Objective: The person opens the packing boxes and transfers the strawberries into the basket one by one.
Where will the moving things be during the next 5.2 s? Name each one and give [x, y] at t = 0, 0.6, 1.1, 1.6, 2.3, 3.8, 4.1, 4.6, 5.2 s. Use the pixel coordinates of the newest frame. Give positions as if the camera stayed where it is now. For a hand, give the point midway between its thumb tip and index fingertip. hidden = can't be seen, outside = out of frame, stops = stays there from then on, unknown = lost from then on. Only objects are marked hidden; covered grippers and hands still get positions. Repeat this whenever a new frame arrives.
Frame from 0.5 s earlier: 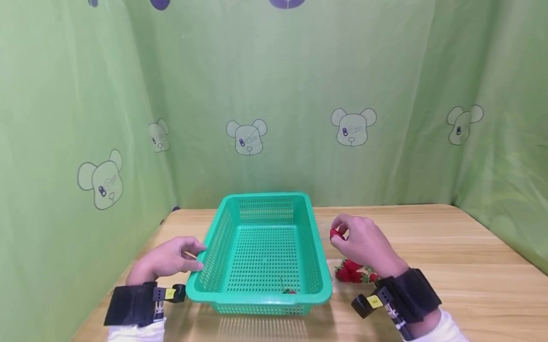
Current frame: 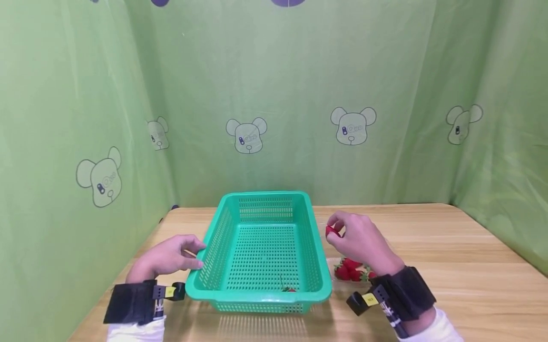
red strawberry: [331, 232] [323, 230] [317, 232] [310, 237] [307, 239] [250, 260] stops
right hand: [342, 231] [334, 229] [327, 230] [319, 236] [318, 239] [329, 233] [332, 232] [341, 232] [348, 239]

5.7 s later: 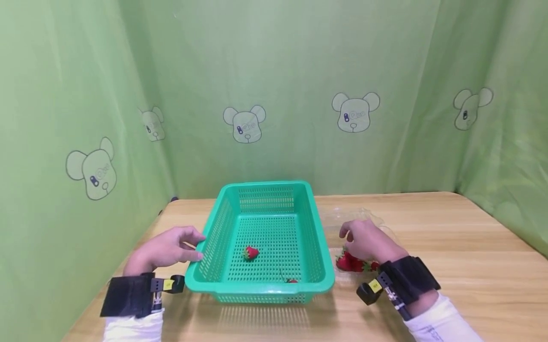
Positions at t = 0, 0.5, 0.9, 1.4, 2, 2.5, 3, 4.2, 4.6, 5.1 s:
red strawberry: [352, 257] [351, 254] [350, 252] [349, 249] [349, 246] [349, 243] [348, 240] [348, 234] [347, 232] [346, 229]
right hand: [355, 241] [356, 250] [356, 253] [359, 252] [358, 248] [357, 245] [356, 243] [354, 238] [353, 233] [353, 230]

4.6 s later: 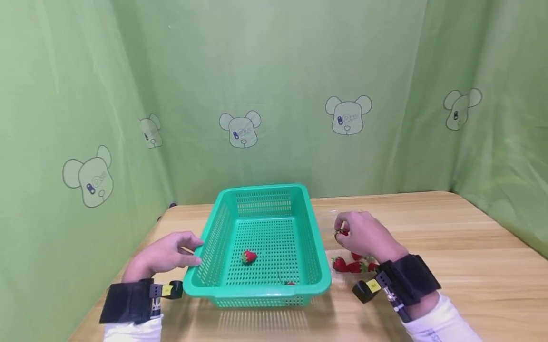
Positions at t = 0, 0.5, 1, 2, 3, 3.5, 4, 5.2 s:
red strawberry: [342, 233] [341, 230] [338, 227] [334, 225] [328, 225] [325, 224] [322, 225] [310, 231]
right hand: [349, 234] [349, 230] [346, 227] [342, 224] [335, 225] [331, 224] [330, 225] [318, 230]

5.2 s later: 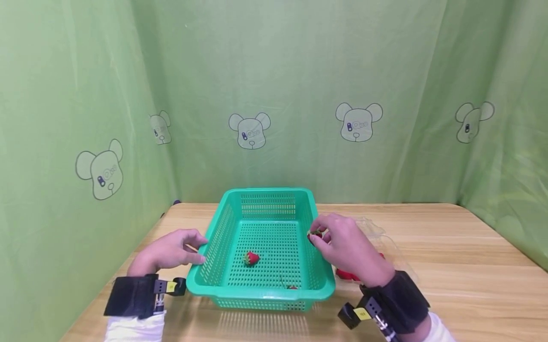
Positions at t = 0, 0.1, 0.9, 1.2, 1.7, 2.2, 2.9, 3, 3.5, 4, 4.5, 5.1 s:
red strawberry: [315, 237] [314, 237] [310, 239] [308, 239] [280, 286] stops
right hand: [323, 236] [322, 236] [319, 238] [318, 237] [322, 233] [329, 233] [338, 233] [339, 234] [342, 249] [348, 261] [348, 266] [350, 268]

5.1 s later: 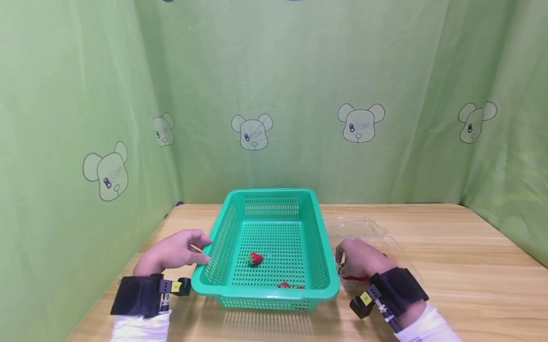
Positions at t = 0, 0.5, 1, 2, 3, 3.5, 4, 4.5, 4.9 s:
red strawberry: [345, 272] [345, 268] [346, 263] [347, 250] [346, 246] [344, 245] stops
right hand: [353, 268] [352, 264] [351, 258] [351, 251] [349, 246] [348, 243] stops

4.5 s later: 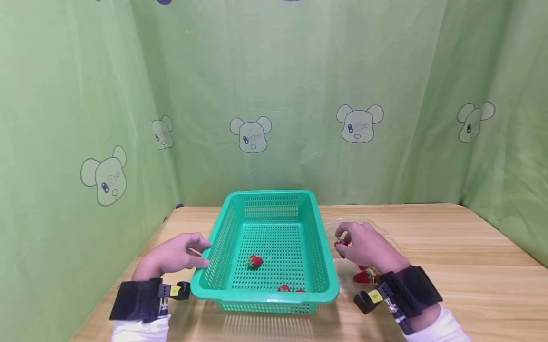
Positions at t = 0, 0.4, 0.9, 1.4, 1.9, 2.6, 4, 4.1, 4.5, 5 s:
red strawberry: [342, 244] [342, 243] [341, 242] [340, 241] [338, 238] [337, 235] [323, 235] [323, 235] [320, 236] [287, 268]
right hand: [348, 242] [348, 241] [347, 238] [347, 236] [345, 235] [343, 232] [331, 232] [330, 232] [328, 233] [332, 230]

